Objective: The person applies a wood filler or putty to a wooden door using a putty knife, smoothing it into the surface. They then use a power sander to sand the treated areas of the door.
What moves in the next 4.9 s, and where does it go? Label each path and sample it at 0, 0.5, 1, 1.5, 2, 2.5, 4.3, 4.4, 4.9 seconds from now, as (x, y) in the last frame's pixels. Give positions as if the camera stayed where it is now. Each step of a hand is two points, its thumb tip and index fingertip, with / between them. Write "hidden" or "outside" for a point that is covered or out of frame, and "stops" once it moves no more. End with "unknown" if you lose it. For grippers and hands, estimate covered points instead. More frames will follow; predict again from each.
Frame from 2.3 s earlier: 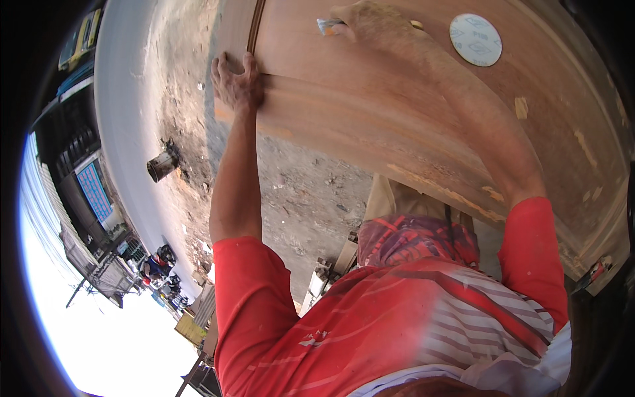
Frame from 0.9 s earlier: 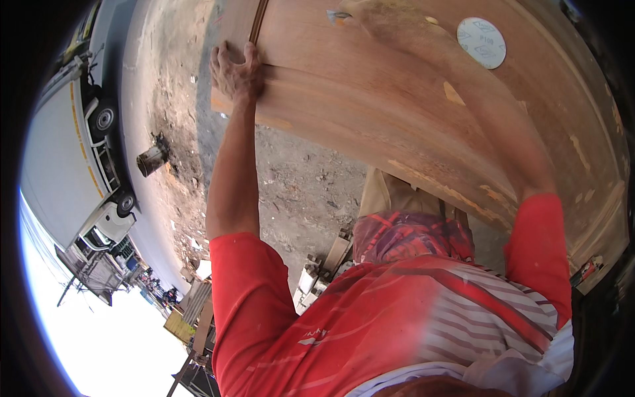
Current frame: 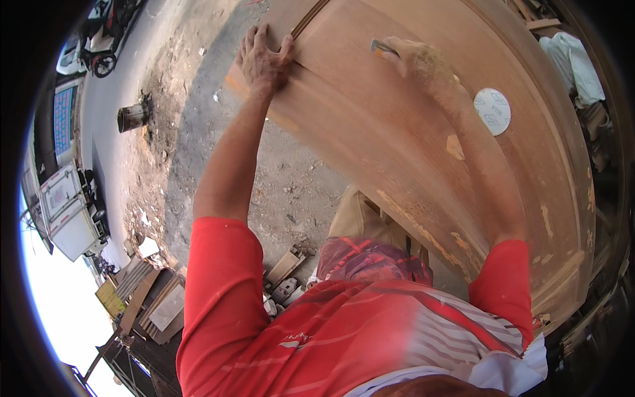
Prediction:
putty knife with wooden handle: (387, 50) (386, 45) (378, 43) (377, 47) (394, 31) (367, 30) (381, 40) stops
left hand: (290, 38)/(263, 24) (288, 35)/(263, 25) (287, 34)/(261, 24) (288, 36)/(262, 23) (281, 32)/(255, 20) (275, 24)/(250, 13) (283, 31)/(256, 22) stops
right hand: (387, 54)/(391, 48) (386, 48)/(386, 41) (386, 47)/(382, 41) (395, 51)/(391, 51) (397, 39)/(396, 32) (387, 40)/(374, 33) (383, 43)/(378, 32) stops

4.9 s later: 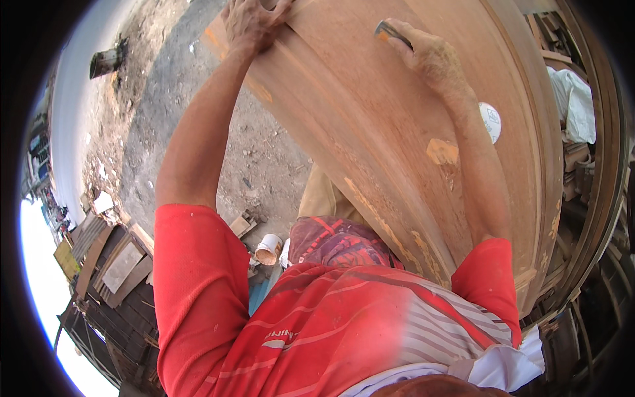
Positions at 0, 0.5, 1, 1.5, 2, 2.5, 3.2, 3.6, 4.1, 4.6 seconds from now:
putty knife with wooden handle: (394, 35) (385, 30) (393, 35) (405, 53) (398, 51) (394, 55) (398, 55) (405, 51) (397, 40) (395, 42)
right hand: (393, 40)/(389, 23) (391, 35)/(381, 22) (404, 40)/(391, 34) (405, 57)/(400, 39) (394, 59)/(396, 48) (391, 63)/(395, 44) (394, 59)/(402, 42) (400, 55)/(405, 40) (393, 46)/(396, 30) (395, 45)/(392, 29)

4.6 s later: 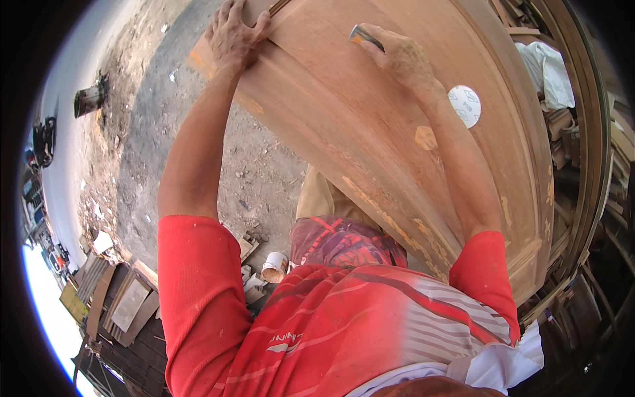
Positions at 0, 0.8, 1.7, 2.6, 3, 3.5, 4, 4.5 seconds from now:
putty knife with wooden handle: (367, 39) (376, 46) (384, 94) (348, 50) (334, 28) (372, 58) (294, 29) (382, 62)
right hand: (368, 42)/(363, 28) (388, 54)/(383, 48) (397, 120)/(392, 96) (361, 71)/(358, 59) (342, 51)/(339, 41) (389, 71)/(372, 56) (323, 45)/(310, 35) (402, 75)/(389, 55)

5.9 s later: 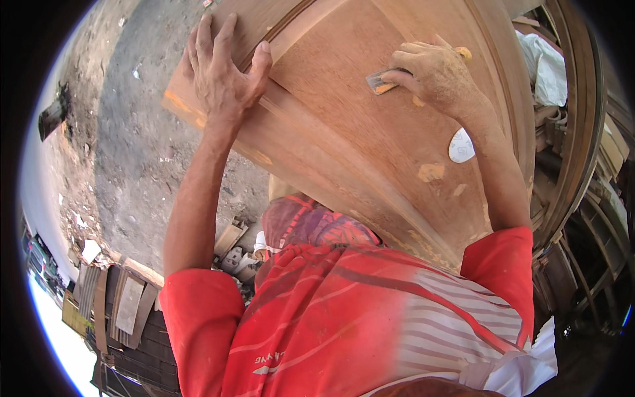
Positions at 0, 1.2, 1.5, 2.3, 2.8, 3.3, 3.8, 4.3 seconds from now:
putty knife with wooden handle: (387, 79) (396, 196) (420, 247) (299, 245) (289, 237) (287, 242) (286, 245) (289, 238)
white bucket of wood filler: (261, 242) (261, 242) (261, 242) (261, 242) (261, 242) (261, 242) (261, 242) (286, 238)
left hand: (265, 47)/(236, 17) (357, 102)/(359, 56) (356, 106)/(350, 61) (352, 82)/(350, 40) (360, 99)/(358, 61) (338, 246)/(349, 229) (294, 255)/(286, 237) (258, 246)/(254, 231)
right hand: (383, 79)/(400, 76) (387, 207)/(401, 184) (410, 250)/(432, 240) (296, 247)/(294, 244) (283, 236)/(280, 235) (283, 251)/(280, 247) (281, 241)/(286, 247) (283, 237)/(280, 236)

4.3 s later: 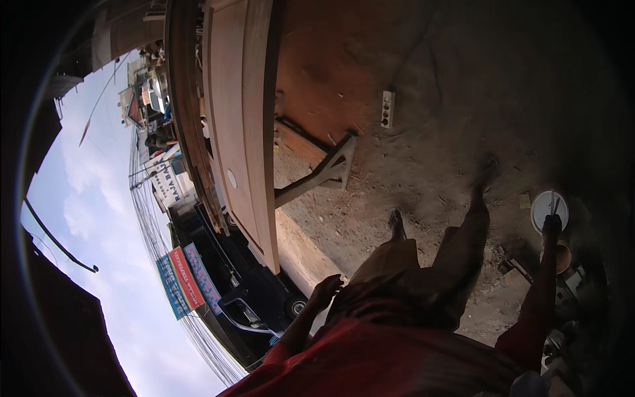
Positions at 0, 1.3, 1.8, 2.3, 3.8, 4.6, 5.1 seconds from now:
putty knife with wooden handle: (556, 207) (192, 271) (171, 229) (171, 165) (170, 151) (214, 227) (208, 182)
white bucket of wood filler: (548, 214) (242, 245) (220, 203) (222, 166) (231, 151) (239, 149) (239, 149)
round white bucket lid: (550, 212) (213, 274) (196, 235) (198, 190) (191, 193) (209, 214) (216, 217)
left hand: (335, 281)/(339, 275) (279, 255)/(249, 252) (242, 218)/(225, 215) (222, 197)/(207, 193) (219, 190)/(194, 178) (218, 215)/(229, 201) (229, 220)/(241, 208)
right hand: (547, 216)/(546, 222) (197, 276)/(202, 267) (181, 235)/(187, 230) (181, 169)/(183, 161) (177, 152)/(184, 148) (211, 225)/(222, 225) (204, 183)/(207, 176)

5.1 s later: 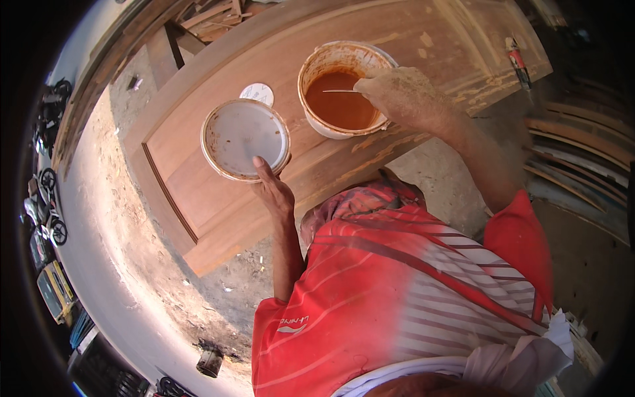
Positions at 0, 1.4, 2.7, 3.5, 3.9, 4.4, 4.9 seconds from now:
putty knife with wooden handle: (352, 91) (347, 94) (351, 68) (360, 74) (245, 159) (236, 169) (227, 172)
round white bucket lid: (245, 140) (254, 156) (244, 164) (180, 223) (171, 221) stops
left hand: (255, 159)/(252, 148) (260, 170)/(260, 161) (243, 178)/(245, 169) (179, 248)/(182, 235) (167, 244)/(176, 233) stops
right hand: (373, 95)/(365, 88) (357, 100)/(355, 102) (361, 66)/(367, 75) (360, 73)/(347, 71) (245, 161)/(242, 152) (238, 179)/(236, 164) (228, 183)/(229, 168)

